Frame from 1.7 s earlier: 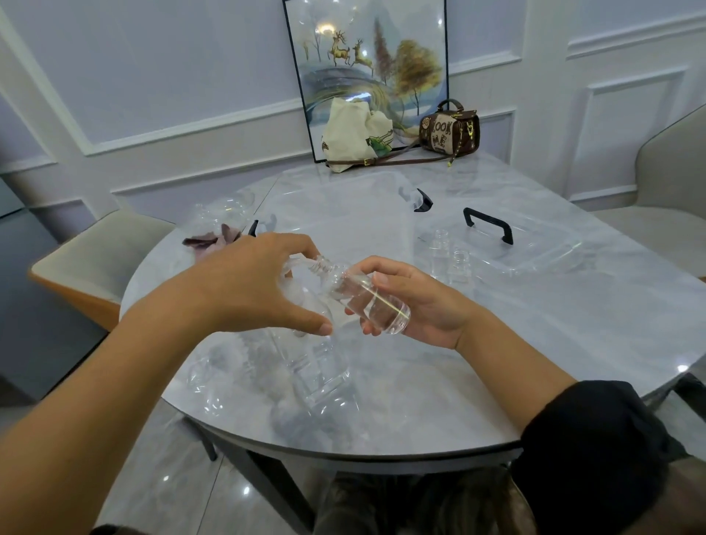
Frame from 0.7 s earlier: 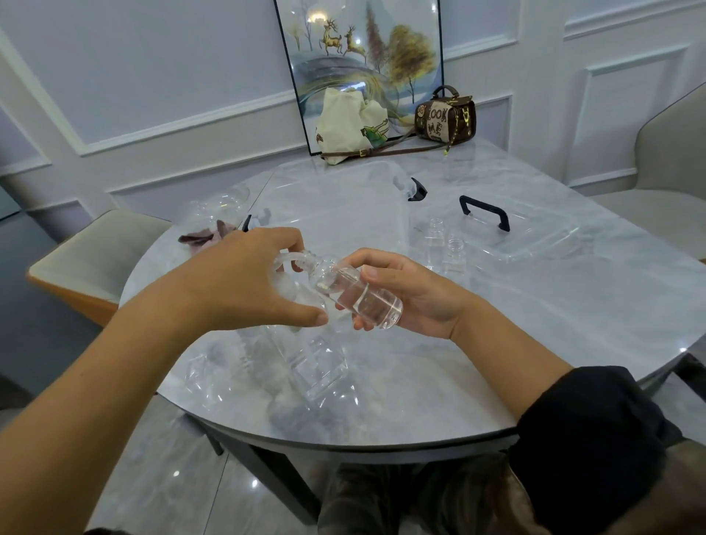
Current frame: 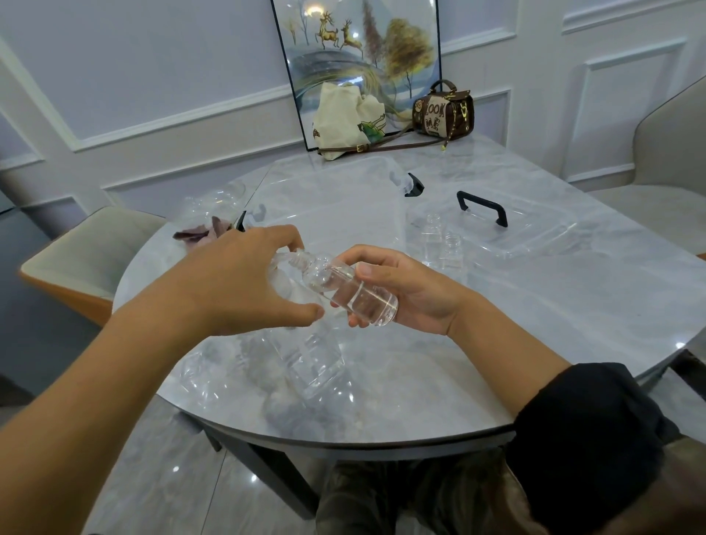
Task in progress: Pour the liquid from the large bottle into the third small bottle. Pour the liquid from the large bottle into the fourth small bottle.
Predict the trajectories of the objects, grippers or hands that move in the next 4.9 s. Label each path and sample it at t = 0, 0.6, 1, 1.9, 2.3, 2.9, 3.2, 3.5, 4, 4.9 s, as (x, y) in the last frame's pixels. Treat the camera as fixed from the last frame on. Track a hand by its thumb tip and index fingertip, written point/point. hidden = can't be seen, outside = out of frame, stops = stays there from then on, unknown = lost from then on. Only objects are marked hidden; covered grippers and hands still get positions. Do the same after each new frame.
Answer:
large clear pump bottle: (303, 339) (300, 341) (284, 339) (275, 336) stops
small round clear bottle: (353, 291) (345, 301) (360, 289) (352, 274) (343, 291) (337, 292) stops
small square clear bottle: (200, 373) (200, 373) (200, 373) (200, 373) (181, 363) (153, 349) (162, 343) (125, 326) (168, 202) (349, 239)
left hand: (328, 308)/(307, 263) (325, 318)/(300, 249) (312, 314)/(284, 247) (137, 228)/(188, 227) (187, 334)/(180, 321) (189, 351)/(126, 346) (196, 341)/(152, 334) (160, 323)/(137, 321) (205, 223)/(166, 194) (193, 172)/(239, 182)
right hand: (350, 272)/(332, 275) (347, 290)/(320, 285) (356, 284)/(334, 279) (343, 276)/(361, 259) (335, 298)/(346, 276) (330, 303)/(337, 276) (324, 303)/(330, 273) (335, 269)/(338, 254) (373, 229)/(361, 244) (365, 241)/(343, 245)

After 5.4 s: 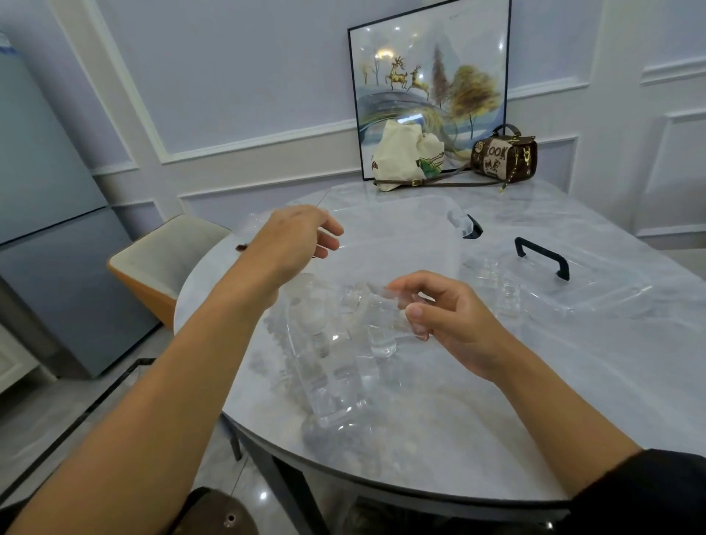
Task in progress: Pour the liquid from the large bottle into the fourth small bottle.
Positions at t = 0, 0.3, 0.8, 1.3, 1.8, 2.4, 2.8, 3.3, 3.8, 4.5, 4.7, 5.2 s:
large clear pump bottle: (324, 361) (324, 361) (324, 361) (324, 361) (324, 361) (335, 361) (343, 363) stops
left hand: (319, 216)/(341, 236) (325, 223)/(348, 248) (333, 251)/(355, 274) (318, 234)/(342, 247) (304, 230)/(328, 235) (313, 256)/(318, 294) (309, 262)/(335, 293) (317, 264)/(357, 307) (325, 277)/(355, 316) (319, 269)/(356, 320) (326, 284)/(352, 318) (318, 266)/(359, 321)
right hand: (406, 310)/(390, 292) (398, 312)/(384, 289) (393, 320)/(385, 298) (393, 317)/(383, 297) (410, 309)/(395, 293) stops

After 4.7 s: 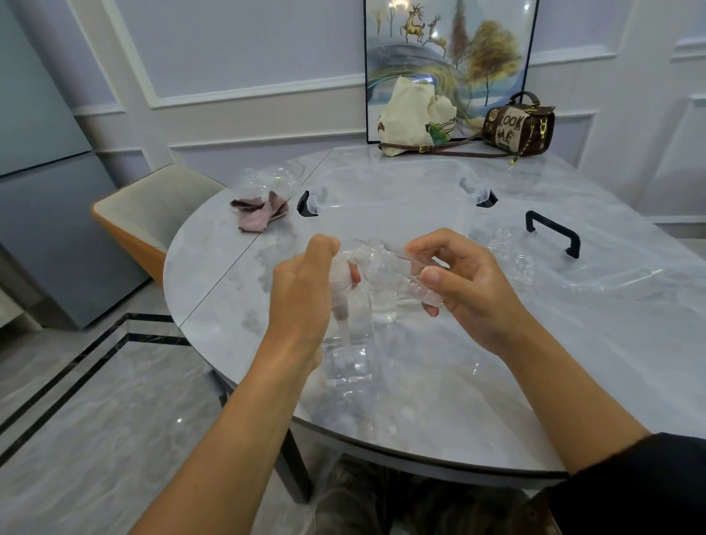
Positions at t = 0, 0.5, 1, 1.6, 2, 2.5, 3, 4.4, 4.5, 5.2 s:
left hand: (335, 239)/(360, 278) (329, 217)/(367, 282) (336, 218)/(373, 272) (337, 230)/(365, 278) (321, 210)/(373, 272) (335, 240)/(364, 279) (327, 217)/(371, 280) (335, 219)/(367, 262) (333, 215)/(356, 247) (373, 329)/(345, 268)

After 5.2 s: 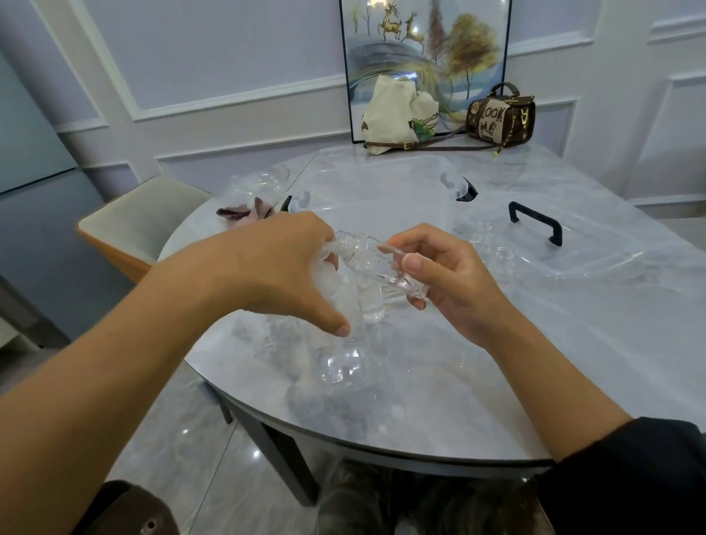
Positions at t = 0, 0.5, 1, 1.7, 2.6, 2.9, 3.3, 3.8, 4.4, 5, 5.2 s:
left hand: (353, 332)/(324, 273) (358, 333)/(326, 276) (351, 330)/(351, 217) (361, 326)/(349, 253) (370, 339)/(346, 244) (372, 322)/(346, 275) (368, 334)/(335, 275) (368, 328)/(337, 274) (370, 320)/(341, 279) (365, 321)/(347, 221) (364, 321)/(345, 233)

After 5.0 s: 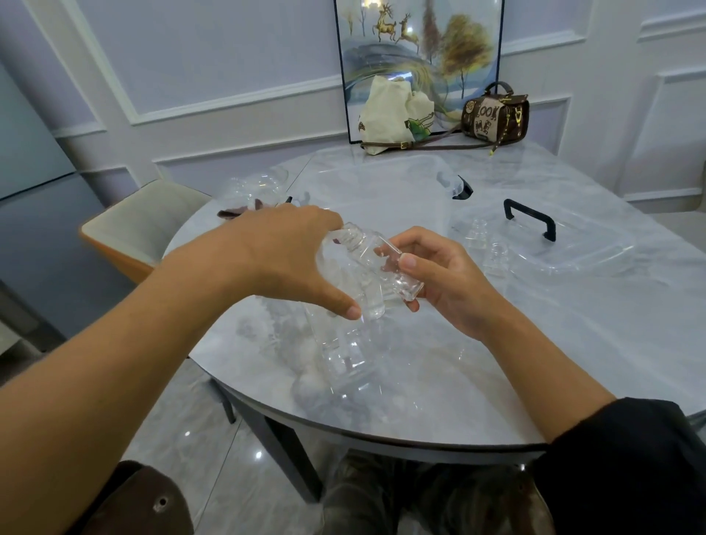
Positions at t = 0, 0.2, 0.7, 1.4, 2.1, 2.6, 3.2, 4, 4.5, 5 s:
left hand: (366, 314)/(346, 220) (365, 314)/(345, 231) (358, 313)/(330, 267) (368, 312)/(339, 257) (366, 301)/(341, 251) (370, 313)/(351, 226) (370, 299)/(346, 253) (376, 310)/(335, 253) (371, 301)/(332, 274) (375, 304)/(340, 250)

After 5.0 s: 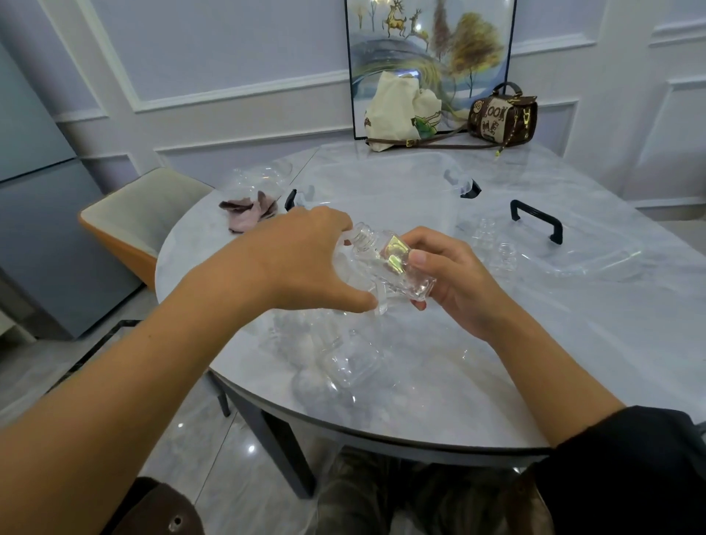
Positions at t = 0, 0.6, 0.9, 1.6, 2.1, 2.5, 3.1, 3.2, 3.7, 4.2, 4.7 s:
left hand: (381, 300)/(347, 244) (379, 316)/(359, 238) (376, 303)/(365, 245) (376, 308)/(367, 224) (377, 310)/(369, 228) (373, 297)/(363, 242) (377, 309)/(358, 231) (378, 311)/(357, 234) (379, 309)/(357, 226) (372, 298)/(354, 250) (374, 302)/(353, 239)

